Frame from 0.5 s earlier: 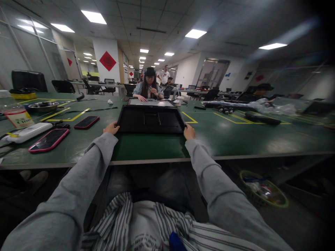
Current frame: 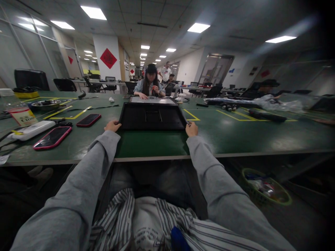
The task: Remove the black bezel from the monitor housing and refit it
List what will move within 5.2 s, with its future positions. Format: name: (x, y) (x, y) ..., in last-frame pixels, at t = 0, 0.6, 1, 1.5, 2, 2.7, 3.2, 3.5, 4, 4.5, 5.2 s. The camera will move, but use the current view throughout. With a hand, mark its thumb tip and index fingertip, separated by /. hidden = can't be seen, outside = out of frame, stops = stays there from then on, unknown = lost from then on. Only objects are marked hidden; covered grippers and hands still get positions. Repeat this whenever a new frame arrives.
black rectangular monitor bezel: (153, 116) (153, 116) (154, 116) (153, 115) (156, 99) (153, 115) stops
left hand: (121, 125)/(119, 122) (122, 125)/(120, 123) (122, 124)/(119, 122) (122, 122)/(121, 121) (118, 114)/(116, 108) (121, 122)/(121, 122) (122, 122)/(121, 122) (121, 121)/(120, 121) (122, 122)/(119, 122) stops
right hand: (188, 125)/(189, 122) (185, 125)/(186, 123) (186, 126)/(188, 123) (188, 124)/(188, 122) (194, 118)/(197, 111) (187, 124)/(187, 120) stops

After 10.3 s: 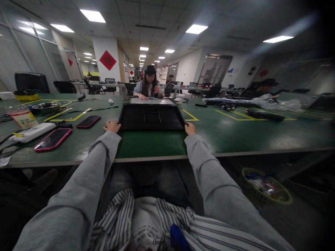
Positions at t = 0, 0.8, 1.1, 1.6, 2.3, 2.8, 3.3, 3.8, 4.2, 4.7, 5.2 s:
black rectangular monitor bezel: (152, 117) (154, 95) (144, 94) (159, 101) (152, 114) (152, 117) (152, 117) (152, 117) (152, 117) (152, 117) (157, 117)
left hand: (120, 124)/(120, 123) (116, 115)/(113, 110) (108, 115)/(105, 111) (123, 118)/(121, 113) (119, 124)/(120, 122) (119, 124)/(120, 123) (120, 124)/(120, 124) (120, 124)/(119, 125) (121, 124)/(118, 125) (121, 124)/(119, 124) (126, 125)/(124, 124)
right hand: (186, 125)/(185, 123) (192, 117)/(196, 110) (184, 117)/(188, 110) (196, 121)/(199, 114) (186, 124)/(186, 120) (186, 125)/(186, 121) (187, 125)/(186, 122) (187, 125)/(186, 121) (186, 125)/(186, 122) (186, 125)/(186, 122) (182, 122)/(183, 118)

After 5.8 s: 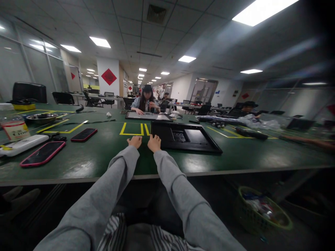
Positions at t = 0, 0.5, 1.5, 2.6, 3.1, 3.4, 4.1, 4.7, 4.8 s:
black rectangular monitor bezel: (183, 137) (188, 137) (241, 146) (181, 124) (147, 136) (151, 137) (151, 136) (149, 133) (149, 133)
black monitor back housing: (183, 137) (188, 138) (241, 148) (236, 148) stops
left hand: (141, 137)/(143, 141) (129, 137)/(130, 140) (121, 138)/(121, 142) (122, 138)/(121, 142) (113, 134)/(114, 133) (125, 136)/(122, 137) (130, 141)/(125, 136) (126, 141)/(127, 141) (124, 141)/(127, 141)
right hand: (151, 141)/(151, 135) (155, 142)/(155, 134) (204, 146)/(205, 144) (174, 143)/(175, 138) (145, 151)/(145, 147) (141, 149)/(143, 146) (153, 143)/(153, 139) (178, 141)/(177, 139) (178, 141)/(177, 139)

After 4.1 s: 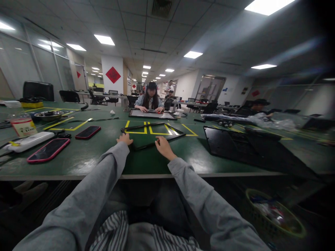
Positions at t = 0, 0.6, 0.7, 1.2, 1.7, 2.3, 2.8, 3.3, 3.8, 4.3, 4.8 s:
black rectangular monitor bezel: (154, 135) (153, 131) (152, 132) (152, 133) (149, 133) (150, 132) (151, 130) (150, 134) (153, 122) stops
left hand: (133, 139)/(128, 134) (129, 139)/(130, 139) (126, 139)/(129, 138) (121, 139)/(125, 133) (120, 136)/(116, 133) (120, 136)/(118, 135) (120, 134)/(119, 131) (120, 135)/(118, 136) (118, 131)/(116, 128) (116, 131)/(115, 128) (116, 132)/(114, 126)
right hand: (156, 141)/(156, 138) (182, 140)/(181, 138) (182, 140)/(182, 138) (183, 142)/(186, 139) (179, 141)/(182, 138) (181, 140)/(182, 137) (182, 138)/(184, 135) (183, 140)/(185, 138) (187, 139)/(189, 134) (185, 139)/(186, 135) (185, 139)/(186, 135)

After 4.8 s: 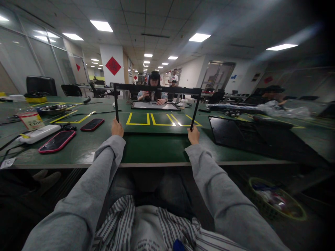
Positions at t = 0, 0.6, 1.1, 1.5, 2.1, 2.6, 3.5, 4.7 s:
black rectangular monitor bezel: (156, 112) (153, 122) (154, 128) (155, 128) (154, 128) (154, 127) (156, 119) (157, 111)
black monitor back housing: (253, 139) (253, 139) (253, 139) (253, 139) (253, 139) (253, 139) (253, 139) (185, 128)
left hand: (120, 123)/(117, 118) (121, 126)/(120, 124) (121, 130)/(121, 129) (124, 127)/(123, 125) (135, 131)/(134, 128) (139, 139)/(136, 135) (137, 131)/(132, 132) (136, 127)/(130, 130)
right hand: (189, 129)/(190, 125) (188, 130)/(188, 126) (186, 132)/(185, 130) (189, 131)/(187, 129) (187, 130)/(188, 129) (187, 130)/(188, 129) (199, 125)/(200, 123) (150, 128)/(149, 125)

